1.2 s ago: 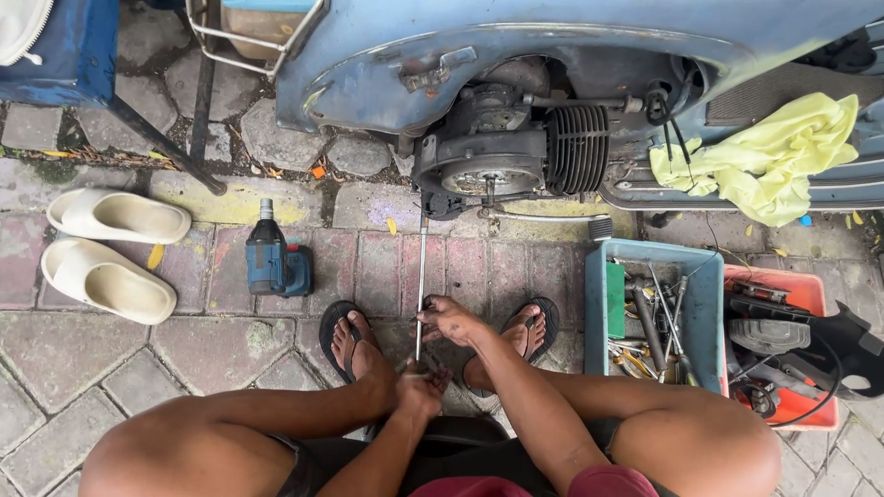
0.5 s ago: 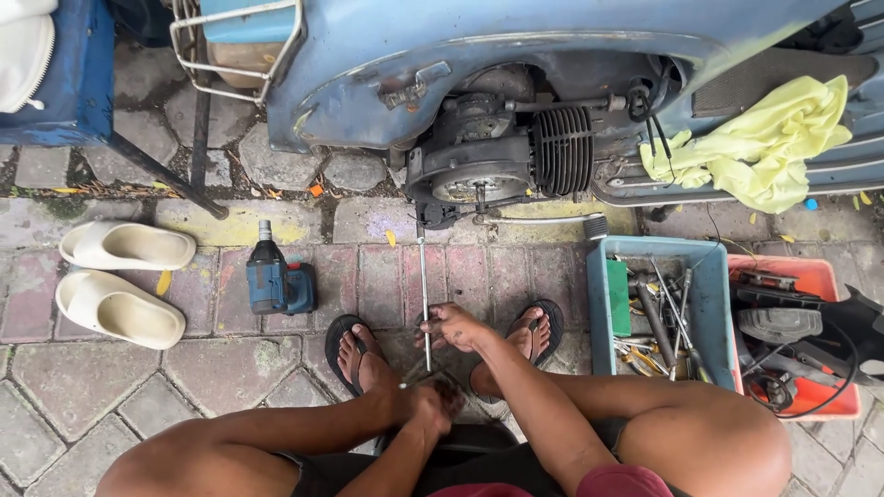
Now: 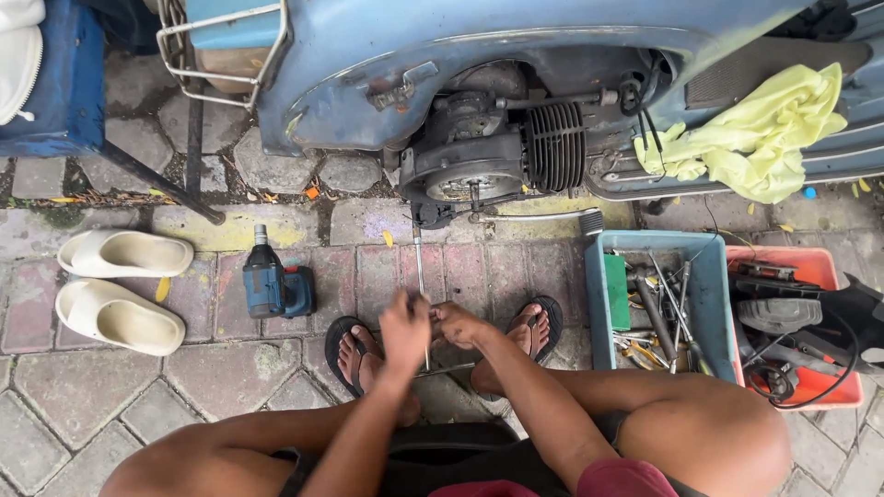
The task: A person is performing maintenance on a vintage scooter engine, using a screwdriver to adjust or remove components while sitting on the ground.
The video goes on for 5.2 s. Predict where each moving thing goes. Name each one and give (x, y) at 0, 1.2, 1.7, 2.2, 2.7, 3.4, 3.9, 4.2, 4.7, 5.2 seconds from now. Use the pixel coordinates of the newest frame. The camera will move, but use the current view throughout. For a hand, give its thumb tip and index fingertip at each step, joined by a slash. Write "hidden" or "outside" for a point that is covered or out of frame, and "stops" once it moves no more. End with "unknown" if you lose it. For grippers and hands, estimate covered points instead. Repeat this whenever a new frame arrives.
metal T-handle socket wrench: (421, 297) (422, 300) (423, 303) (419, 300) (421, 302) (420, 301) (450, 334) (482, 323) (489, 309) (496, 305)
left hand: (433, 306)/(430, 313) (432, 280)/(425, 282) (424, 278)/(420, 283) (425, 287)/(422, 289) (425, 287)/(425, 291) (421, 284)/(423, 278) (461, 308)/(465, 311) (474, 306)/(475, 319) (457, 315)/(454, 316) (448, 316)/(443, 317)
right hand: (422, 328)/(426, 323) (413, 332)/(420, 325) (413, 330)/(422, 326) (411, 333)/(412, 325) (411, 332)/(416, 325) (415, 336)/(422, 333) (444, 367)/(453, 346) (502, 352)/(511, 334) (514, 343)/(514, 340) (516, 338)/(519, 341)

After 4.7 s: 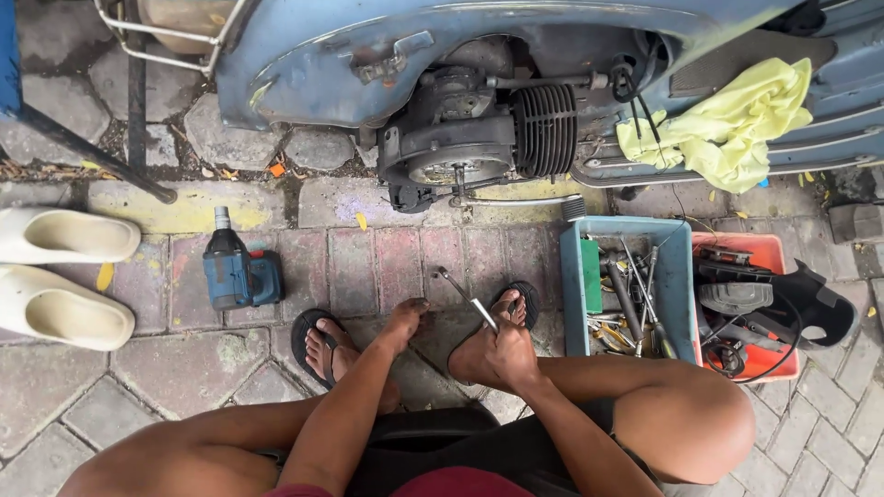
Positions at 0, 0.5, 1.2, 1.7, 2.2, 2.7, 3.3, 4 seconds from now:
metal T-handle socket wrench: (467, 298) (473, 294) (471, 292) (465, 292) (390, 319) (393, 317) (405, 333) (405, 333)
left hand: (431, 303)/(427, 303) (423, 305)/(416, 305) (420, 306)/(406, 306) (413, 304)/(405, 303) (382, 287)/(374, 286) (379, 295)/(371, 295) (382, 215)/(382, 214) (387, 215)/(385, 218)
right hand: (491, 332)/(491, 328) (494, 327)/(496, 329) (497, 316)/(497, 331) (492, 325)/(494, 348) (420, 383)/(420, 352) (433, 372)/(429, 354) (432, 209)/(432, 212) (429, 210)/(432, 211)

